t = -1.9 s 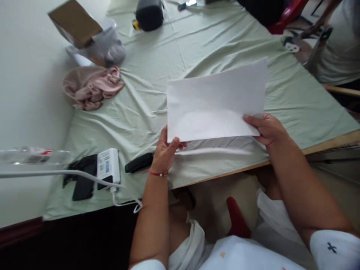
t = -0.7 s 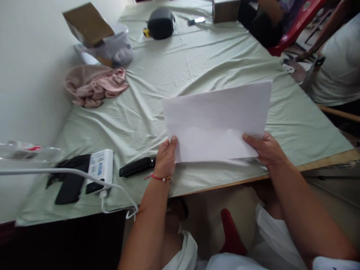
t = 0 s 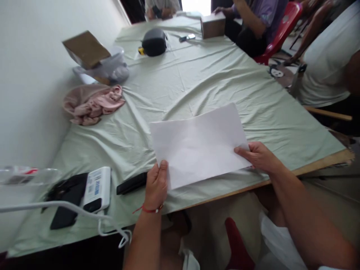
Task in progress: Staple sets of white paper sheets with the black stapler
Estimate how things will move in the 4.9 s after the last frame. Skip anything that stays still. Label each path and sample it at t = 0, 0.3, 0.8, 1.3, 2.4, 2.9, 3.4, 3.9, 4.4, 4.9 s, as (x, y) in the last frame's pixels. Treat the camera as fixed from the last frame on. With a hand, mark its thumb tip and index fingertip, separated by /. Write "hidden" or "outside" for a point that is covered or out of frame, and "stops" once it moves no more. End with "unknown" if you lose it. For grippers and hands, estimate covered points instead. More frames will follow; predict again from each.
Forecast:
stack of white paper sheets: (200, 146) (196, 147) (191, 149) (202, 141) (191, 145) (190, 146) (191, 144) (211, 120) (212, 138) (216, 134)
black stapler: (133, 183) (133, 183) (133, 183) (133, 183) (140, 181) (141, 180) (142, 176) (137, 177) stops
left hand: (166, 158)/(171, 162) (162, 160)/(168, 161) (158, 168)/(165, 167) (125, 173)/(139, 177) (139, 173)/(146, 171) (142, 171)/(150, 167) (142, 167)/(147, 162) (152, 166)/(160, 164) (181, 159)/(179, 161) (181, 156)/(175, 163)
right hand: (231, 150)/(242, 160) (232, 148)/(235, 153) (224, 157)/(230, 163) (226, 156)/(232, 158) (212, 155)/(217, 158) (213, 156)/(216, 159) (211, 154)/(216, 154) (235, 146)/(244, 144) (238, 150)/(242, 150) (244, 144)/(249, 145)

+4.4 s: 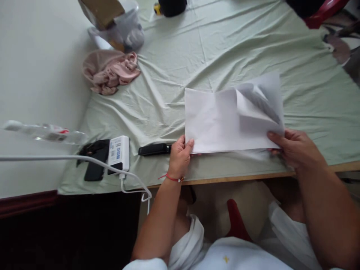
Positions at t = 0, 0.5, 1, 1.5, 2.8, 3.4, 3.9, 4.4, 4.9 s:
stack of white paper sheets: (234, 119) (240, 114) (240, 109) (239, 106) (247, 109) (229, 111) (229, 101) (226, 112) (231, 116)
left hand: (198, 137)/(195, 139) (197, 134)/(190, 142) (197, 134)/(190, 143) (196, 136)/(189, 143) (191, 130)/(187, 128) (199, 126)/(192, 118) (199, 126)/(191, 117) (196, 127)/(189, 121) (194, 131)/(188, 125)
right hand: (262, 136)/(267, 137) (271, 130)/(276, 131) (270, 126)/(278, 128) (270, 126)/(275, 125) (275, 121)/(284, 114) (263, 122)/(263, 114) (266, 122)/(271, 114) (265, 124)/(270, 116) (261, 128)/(267, 118)

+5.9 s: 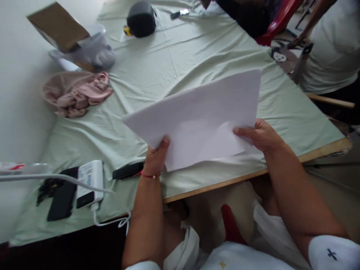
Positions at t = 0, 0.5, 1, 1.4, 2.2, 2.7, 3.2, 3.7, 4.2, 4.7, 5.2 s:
stack of white paper sheets: (202, 121) (211, 105) (223, 112) (211, 114) (193, 119) (194, 120) (192, 121) (185, 127) (185, 123) (182, 127) (209, 99)
black stapler: (128, 171) (128, 171) (128, 171) (128, 171) (128, 171) (128, 171) (128, 171) (133, 169) (138, 169) (138, 170) (129, 179)
left hand: (168, 136)/(167, 132) (170, 137)/(170, 145) (177, 141)/(179, 136) (173, 141)/(175, 139) (164, 143)/(167, 140) (163, 145)/(168, 150) (110, 161)/(125, 159) (127, 158)/(134, 160) (136, 158)/(139, 154) (138, 158)/(137, 152) (186, 183)/(178, 167)
right hand: (232, 131)/(234, 129) (239, 123)/(242, 112) unknown

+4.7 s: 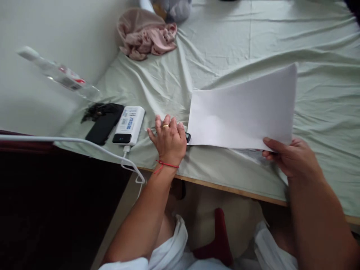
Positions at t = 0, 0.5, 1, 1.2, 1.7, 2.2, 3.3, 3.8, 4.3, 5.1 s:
stack of white paper sheets: (243, 114) (299, 96) (293, 97) (277, 99) (276, 123) (287, 132) (281, 138) (295, 101) (278, 145) (272, 143)
left hand: (180, 124)/(179, 118) (223, 174)/(221, 153) (203, 193)/(198, 168) (212, 184)/(200, 183) (219, 138)/(220, 142) (244, 144)/(231, 146) (216, 129)/(219, 135) (226, 144)/(221, 136) (223, 153)/(217, 146) (222, 156)/(219, 152)
right hand: (260, 143)/(267, 142) (296, 135)/(307, 134) (297, 138)/(305, 136) (293, 140)/(303, 135) (303, 156)/(308, 151) (320, 152)/(321, 147) (315, 161)/(321, 154) (324, 148)/(331, 137) (301, 155)/(310, 153) (295, 157)/(299, 151)

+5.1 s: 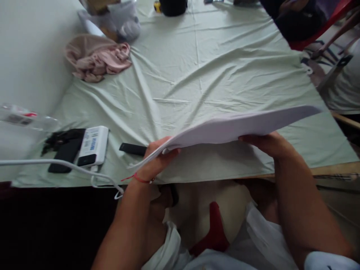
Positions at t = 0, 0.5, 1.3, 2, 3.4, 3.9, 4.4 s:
stack of white paper sheets: (219, 131) (218, 110) (224, 132) (217, 112) (214, 117) (220, 118) (209, 127)
left hand: (182, 152)/(180, 150) (183, 149)/(177, 140) (179, 152)/(173, 153) (181, 142)/(181, 139) (172, 135)/(166, 147) (132, 132)/(140, 142) (125, 141)/(127, 136)
right hand: (239, 138)/(243, 132) (241, 133)/(244, 131) (241, 131)/(249, 126) (243, 128)/(246, 123) (237, 135)/(239, 129) (239, 133)/(243, 129) (227, 137)/(229, 136)

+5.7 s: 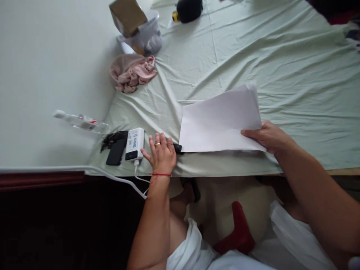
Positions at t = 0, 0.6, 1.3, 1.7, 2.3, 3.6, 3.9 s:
stack of white paper sheets: (222, 124) (223, 127) (236, 114) (238, 114) (244, 113) (254, 102) (262, 96)
black stapler: (169, 149) (169, 148) (171, 142) (169, 142) (173, 127) (180, 129) (180, 130)
left hand: (168, 140)/(163, 134) (172, 140)/(164, 136) (166, 132)/(167, 136) (165, 136)/(153, 133) (167, 123)/(161, 116) (175, 121)/(173, 121) (192, 138)/(181, 128)
right hand: (237, 133)/(241, 132) (245, 134)/(249, 137) (254, 128)/(257, 129) (258, 128)/(261, 129) (262, 127)/(267, 128) (269, 121)/(274, 122) (274, 118)/(283, 122)

